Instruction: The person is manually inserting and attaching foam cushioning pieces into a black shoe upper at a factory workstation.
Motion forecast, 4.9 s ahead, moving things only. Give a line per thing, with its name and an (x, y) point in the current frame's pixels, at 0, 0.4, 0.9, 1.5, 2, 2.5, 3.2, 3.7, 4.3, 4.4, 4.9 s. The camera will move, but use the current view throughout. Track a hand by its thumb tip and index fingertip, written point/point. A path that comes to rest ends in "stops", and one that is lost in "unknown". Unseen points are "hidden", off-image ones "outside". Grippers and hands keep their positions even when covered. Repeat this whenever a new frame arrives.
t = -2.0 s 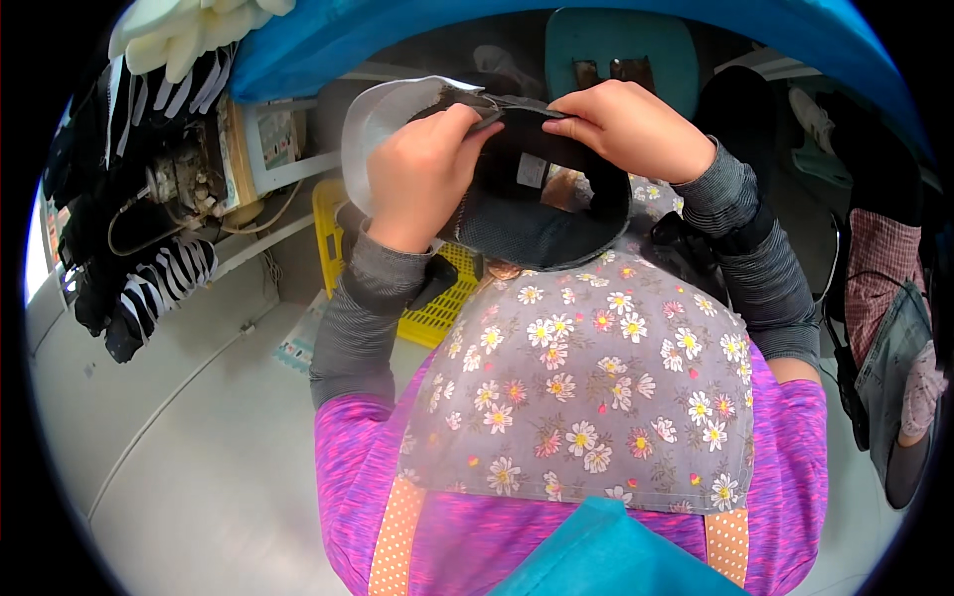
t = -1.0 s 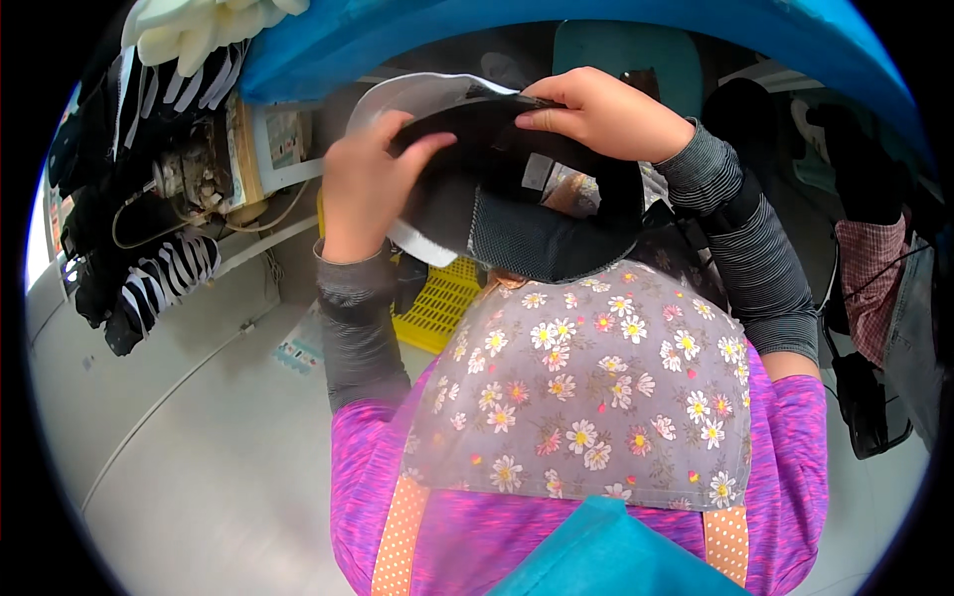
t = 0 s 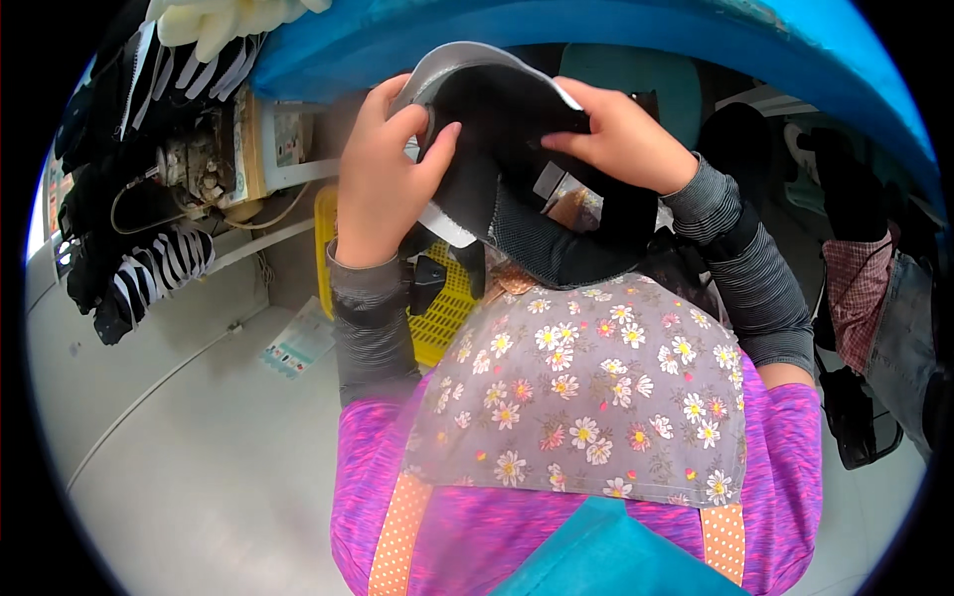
black shoe upper with white edging: (514, 171) (500, 151) (405, 83) (366, 82) (462, 99) (623, 107) (624, 143) (629, 172) (629, 170) (627, 172) (648, 165)
left hand: (449, 124)/(419, 133) (332, 110)/(360, 99) (409, 70)/(444, 39) (410, 69)/(424, 45) (406, 125)/(415, 74) (524, 167)/(514, 100) (533, 178)/(533, 107) (548, 203)/(560, 147) (557, 200)/(574, 144) (564, 197)/(579, 143) (539, 150)/(551, 111)
right hand: (543, 142)/(534, 101) (556, 93)/(573, 86) (486, 53)/outside (483, 42)/(516, 16) (563, 47)/(641, 6) (577, 177)/(566, 130) (596, 186)/(580, 145) (592, 189)/(578, 150) (593, 171)/(578, 133) (595, 171)/(580, 133) (601, 168)/(588, 132)

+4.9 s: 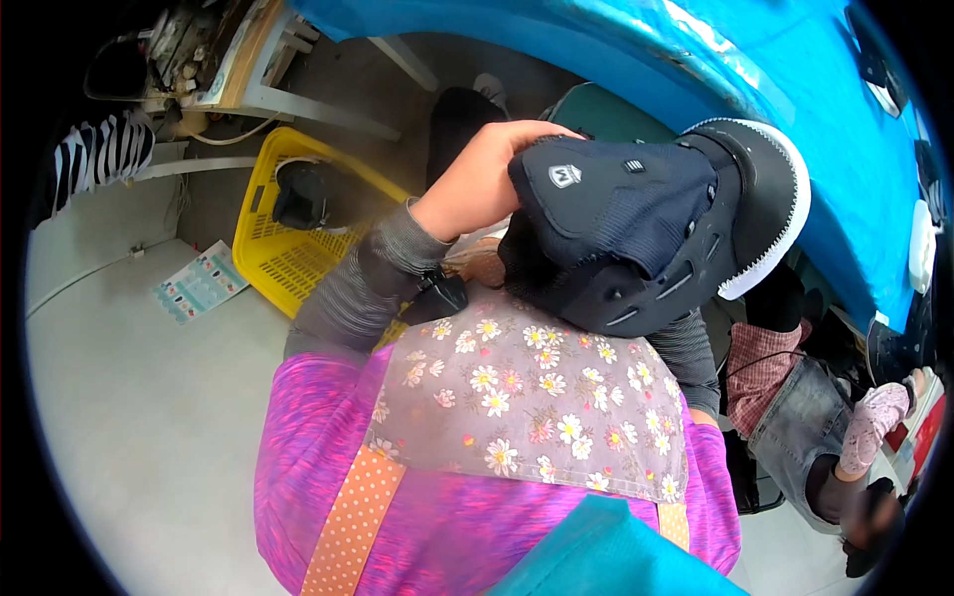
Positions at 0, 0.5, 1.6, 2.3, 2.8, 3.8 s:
black shoe upper with white edging: (648, 223) (532, 121) (383, 44) (356, 29) (579, 209) (743, 292)
left hand: (564, 176)/(584, 147) (500, 78)/(525, 75) (484, 7)/(509, 33) outside/(491, 18) (576, 49)/(600, 36) (678, 233)/(655, 207)
right hand: (607, 212)/(604, 177) (575, 137)/(587, 111) (571, 159)/(595, 109) (584, 131)/(614, 104) (627, 85)/(643, 60) (795, 201)/(781, 166)

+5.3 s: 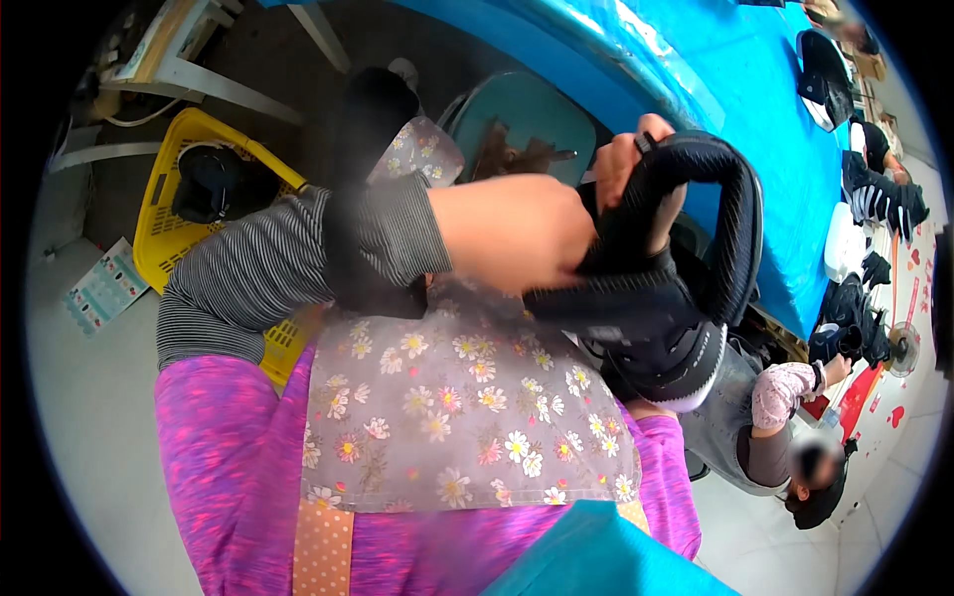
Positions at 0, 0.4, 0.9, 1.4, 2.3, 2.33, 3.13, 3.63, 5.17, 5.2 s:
black shoe upper with white edging: (663, 276) (651, 294) (656, 332) (686, 255) (689, 282) (689, 285) (687, 282) (668, 289) (687, 317) (687, 320)
left hand: (562, 294)/(534, 264) (628, 237)/(578, 209) (590, 221)/(561, 231) (594, 265)/(558, 243) (669, 233)/(645, 237) (667, 231)/(638, 236) (617, 151)/(623, 125) (600, 201)/(596, 177) (602, 305)/(565, 257) (603, 307)/(566, 257)
right hand: (635, 146)/(629, 166) (659, 160)/(628, 167) (659, 175)/(676, 148) (635, 149)/(611, 163) (654, 169)/(630, 179) (656, 170)/(631, 180) (706, 188)/(695, 178) (670, 117)/(704, 118) (692, 194)/(662, 193) (693, 184)/(661, 191)

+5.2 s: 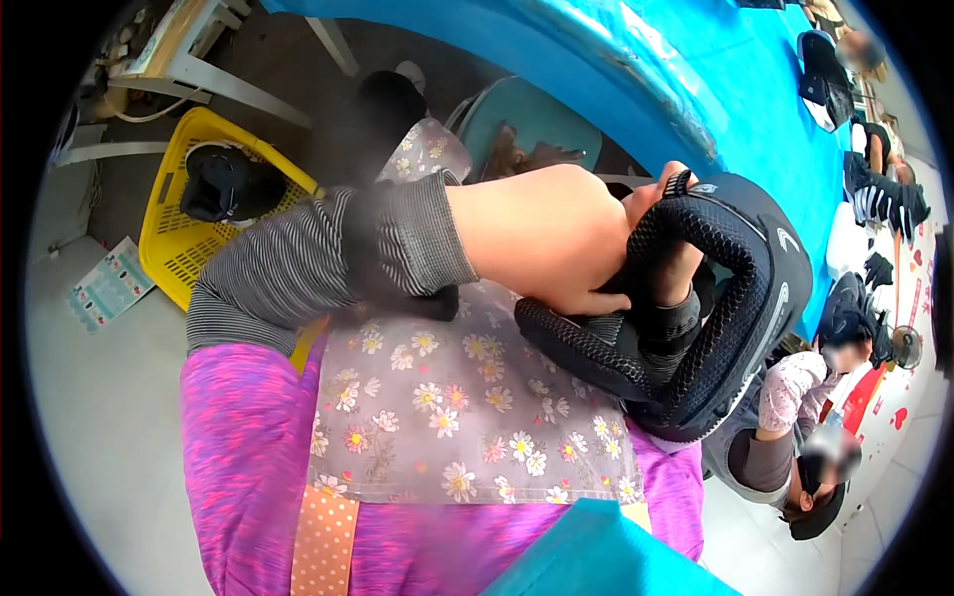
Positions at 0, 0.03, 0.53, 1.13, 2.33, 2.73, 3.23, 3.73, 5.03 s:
black shoe upper with white edging: (693, 313) (693, 316) (690, 314) (700, 350) (672, 253) (668, 306) (686, 229) (686, 244) (672, 182)
left hand: (610, 301)/(573, 255) (611, 303)/(574, 255) (620, 256)/(577, 206) (648, 328)/(639, 304) (591, 239)/(585, 239) (611, 196)/(572, 176) (570, 201)/(537, 195) (540, 219)/(587, 178) (515, 163)/(517, 105)
right hand: (696, 192)/(668, 192) (697, 183)/(666, 190) (672, 181)/(661, 181) (658, 189)/(624, 181) (610, 183)/(569, 175) (697, 186)/(658, 156) (604, 172)/(569, 156) (648, 168)/(623, 139) (636, 136)/(632, 118)

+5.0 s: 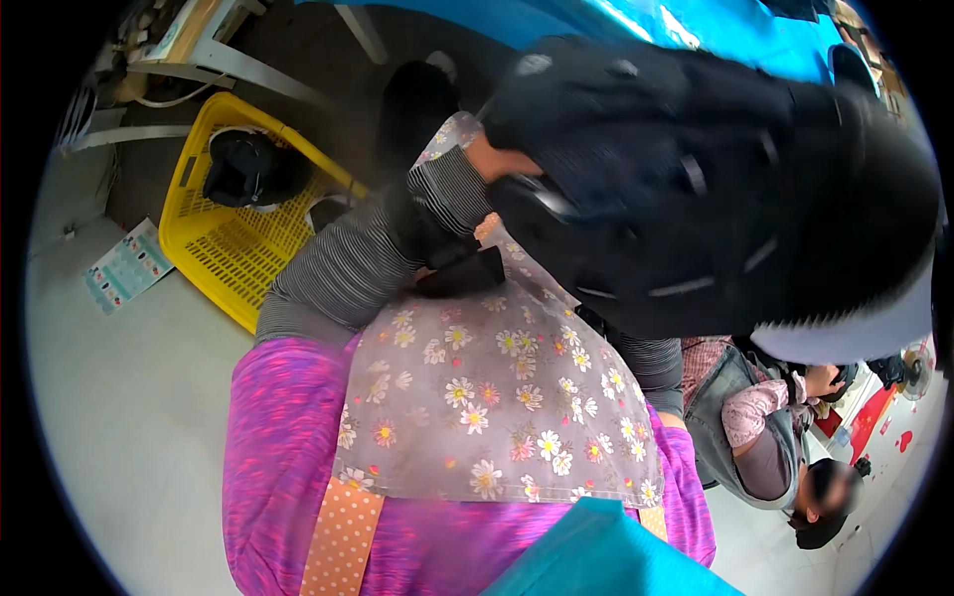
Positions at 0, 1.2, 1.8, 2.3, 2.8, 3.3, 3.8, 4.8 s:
black shoe upper with white edging: (708, 194) (281, 119) (585, 101) (711, 187) (717, 246) (722, 138) (635, 32) (445, 72)
left hand: (552, 165)/(554, 107) (561, 54)/(553, 46) (542, 61)/(553, 64) (634, 130)/(590, 169) (612, 256)/(573, 229) (651, 233)/(649, 53) (601, 71)/(590, 28) (378, 210)/(355, 186)
right hand: (677, 148)/(672, 128) (619, 76)/(644, 69) (550, 112)/(531, 91) (638, 127)/(612, 93) (657, 178)/(628, 149) (564, 119)/(570, 101) (696, 129)/(646, 57) (486, 121)/(463, 91)

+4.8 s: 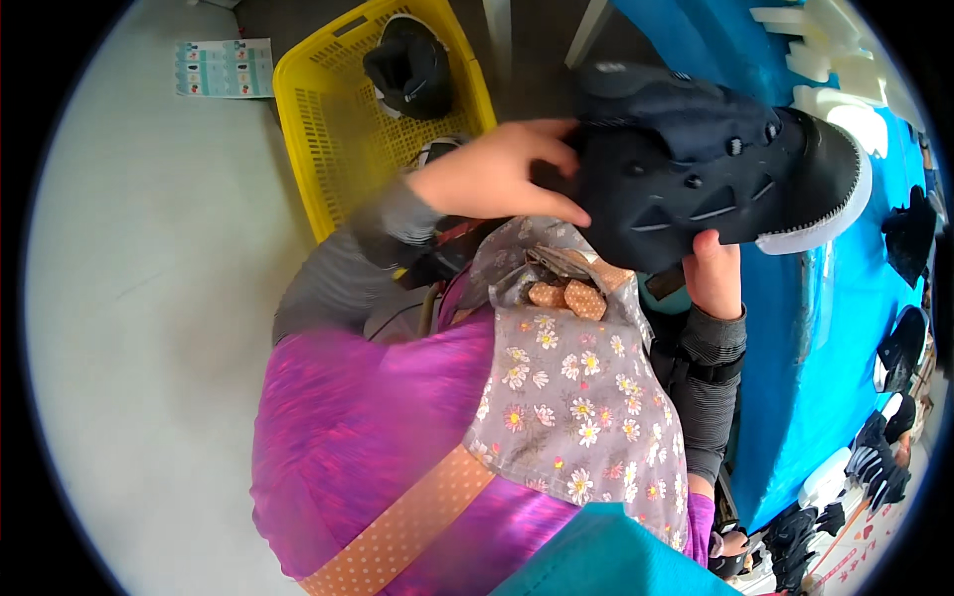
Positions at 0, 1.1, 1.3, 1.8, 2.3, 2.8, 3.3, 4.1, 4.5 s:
black shoe upper with white edging: (701, 167) (447, 177) (453, 173) (455, 172) (454, 172) (445, 180) (445, 181) (445, 185) (454, 184)
left hand: (573, 223)/(555, 180) (454, 218)/(435, 231) (464, 212)/(445, 223) (466, 209)/(452, 209) (455, 214)/(440, 195) (446, 226)/(439, 214) (460, 219)/(447, 218) (467, 209)/(456, 215) (479, 224)/(478, 233)
right hand: (698, 227)/(687, 181) (675, 244)/(661, 235) (672, 249)/(658, 238) (672, 254)/(660, 243) (672, 264)/(660, 254) (677, 270)/(666, 261) (674, 274)/(663, 263) (665, 273)/(655, 263) (666, 276)/(658, 266)

